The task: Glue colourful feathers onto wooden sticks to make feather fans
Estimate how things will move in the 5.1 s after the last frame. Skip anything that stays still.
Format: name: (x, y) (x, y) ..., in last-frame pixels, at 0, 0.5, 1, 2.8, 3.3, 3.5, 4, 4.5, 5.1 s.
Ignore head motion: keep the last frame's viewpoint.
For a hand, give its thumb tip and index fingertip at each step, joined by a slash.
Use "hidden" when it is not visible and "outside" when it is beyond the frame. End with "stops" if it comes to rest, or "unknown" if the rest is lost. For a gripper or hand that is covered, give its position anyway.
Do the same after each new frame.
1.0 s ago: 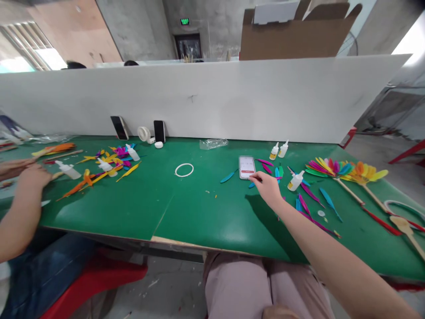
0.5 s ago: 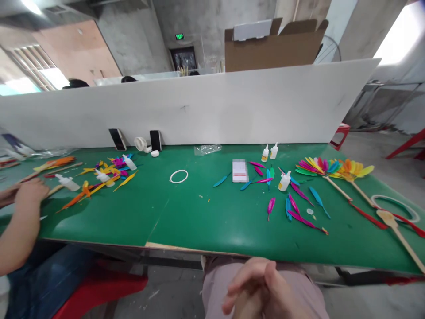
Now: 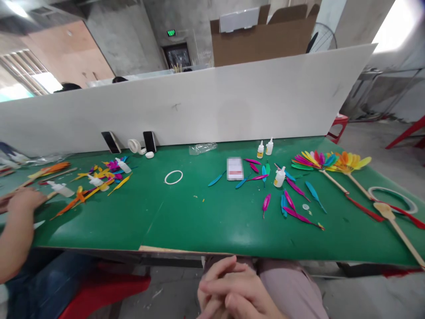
wooden fan stick with red tassel: (401, 234) (401, 234) (401, 234) (412, 234) (322, 228) (278, 225) (257, 208) (262, 208) (276, 207)
left hand: (224, 279)/(227, 264) (246, 293)/(245, 273) (264, 281)/(252, 283) unknown
right hand: (228, 301)/(198, 283) (242, 307)/(229, 308) (265, 301)/(258, 273) (419, 254)/(414, 251) unknown

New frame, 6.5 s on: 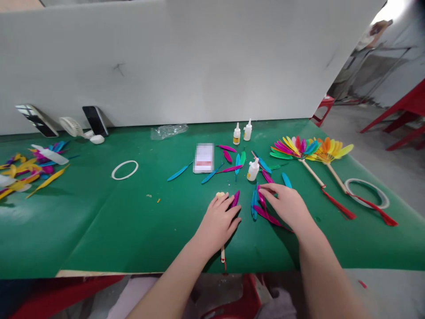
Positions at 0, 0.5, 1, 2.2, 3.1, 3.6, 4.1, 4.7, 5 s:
white glue bottle with yellow label: (253, 170) (253, 170) (253, 170) (366, 150) (336, 165) (302, 179) (295, 177) (305, 177) (298, 179)
blue feather: (254, 202) (254, 202) (254, 202) (254, 202) (239, 178) (219, 202) (240, 196) (283, 172) (276, 172)
blue feather: hidden hidden hidden hidden (230, 192) (219, 205) (239, 202) (273, 221) (277, 224)
left hand: (240, 218)/(242, 208) (242, 219)/(246, 210) (235, 215)/(235, 203) (254, 196)/(253, 187) (242, 184)/(240, 186) (219, 199)/(224, 197) (240, 194)/(240, 177) (285, 218)/(287, 208) (286, 219)/(291, 211)
right hand: (263, 189)/(259, 189) (256, 188)/(255, 181) (243, 183)/(241, 174) (351, 169)/(391, 155) (325, 173)/(330, 166) (292, 184)/(300, 181) (289, 184)/(296, 180) (288, 182)/(294, 178) (282, 183)/(288, 179)

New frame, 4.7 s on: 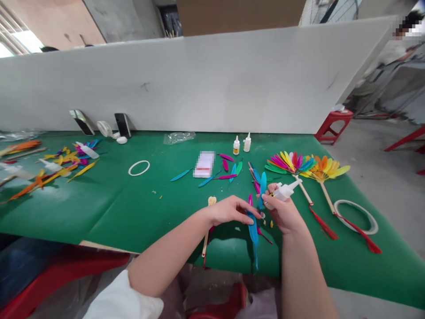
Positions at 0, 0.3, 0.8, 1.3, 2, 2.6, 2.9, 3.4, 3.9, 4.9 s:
white glue bottle with yellow label: (283, 192) (276, 193) (265, 195) (280, 191) (260, 195) (291, 191) (305, 194) (308, 193) (315, 195) (316, 195)
blue feather: (263, 186) (256, 185) (250, 185) (261, 184) (242, 192) (271, 184) (286, 184) (287, 183) (293, 182) (294, 183)
blue feather: (252, 229) (255, 232) (248, 220) (233, 199) (237, 202) (236, 202) (238, 210) stops
left hand: (256, 226)/(262, 218) (257, 227)/(264, 221) (248, 214)/(253, 211) (236, 199)/(235, 177) (237, 196)/(240, 173) (238, 201)/(241, 184) (222, 183)/(222, 178) (236, 179)/(231, 179) (263, 185)/(260, 178) (250, 177)/(252, 177)
right hand: (263, 195)/(272, 192) (257, 196)/(266, 193) (247, 196)/(258, 192) (258, 192)/(269, 192) (242, 200)/(251, 195) (267, 192)/(279, 191) (282, 190)/(294, 192) (283, 189)/(295, 191) (290, 189)/(301, 191) (291, 190)/(302, 192)

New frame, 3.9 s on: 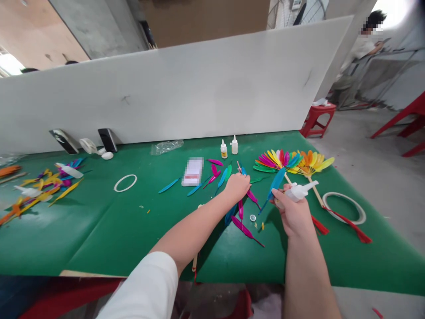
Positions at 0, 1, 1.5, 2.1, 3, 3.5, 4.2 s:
white glue bottle with yellow label: (297, 192) (299, 193) (298, 193) (294, 192) (274, 199) stops
blue feather: (277, 182) (278, 182) (277, 182) (274, 183) (251, 192) (255, 188) (250, 188)
blue feather: (244, 173) (246, 171) (237, 178) (227, 191) (242, 215) (244, 206) (245, 198)
pink thread snips: (240, 168) (242, 168) (236, 177) (233, 185) stops
left hand: (253, 186)/(249, 180) (239, 180)/(241, 179) (227, 178)/(234, 174) (215, 185)/(222, 186) (250, 189)/(253, 192) (246, 187)/(252, 189) (250, 210)/(249, 195)
right hand: (273, 189)/(285, 190) (274, 190)/(286, 191) (272, 190)/(285, 191) (268, 191)/(281, 191) (250, 204)/(260, 200) (253, 200)/(263, 196) (249, 200)/(259, 197)

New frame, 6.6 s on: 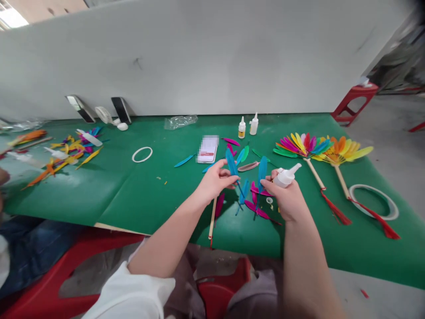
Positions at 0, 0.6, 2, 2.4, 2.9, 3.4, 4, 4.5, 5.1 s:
white glue bottle with yellow label: (284, 178) (248, 171) (262, 179) (262, 179) (260, 179) (262, 181) (256, 186) (253, 195) (247, 193)
blue feather: (262, 172) (234, 194) (231, 191) stops
blue feather: (232, 164) (172, 159) (201, 232) (203, 233) (205, 233) (185, 228) (177, 231) (161, 231) (159, 235)
left hand: (240, 178)/(236, 164) (184, 163)/(183, 161) (210, 218)/(219, 215) (213, 218)/(220, 216) (212, 221)/(220, 217) (193, 218)/(201, 217) (184, 220)/(195, 216) (169, 219)/(186, 213) (170, 217)/(187, 213)
right hand: (261, 180)/(272, 178) (231, 174)/(243, 170) (261, 175)/(259, 173) (255, 176)/(260, 173) (255, 174)/(258, 172) (264, 180)/(259, 168) (255, 193)/(256, 173) (251, 209)/(251, 185) (244, 207)/(243, 186)

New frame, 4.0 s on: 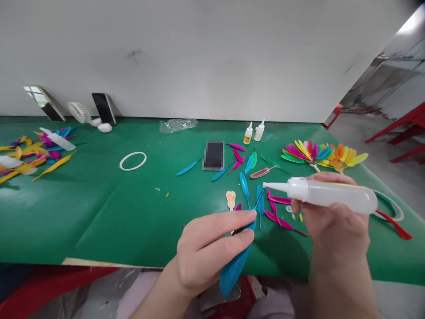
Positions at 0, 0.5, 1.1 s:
white glue bottle with yellow label: (329, 194) (329, 205) (322, 203)
blue feather: (235, 264) (217, 269) (216, 277)
left hand: (242, 246)/(255, 239) (227, 249)/(243, 236) (230, 245)/(244, 236)
right hand: (333, 203)/(320, 178) (327, 223)/(325, 193) (317, 221)/(317, 194)

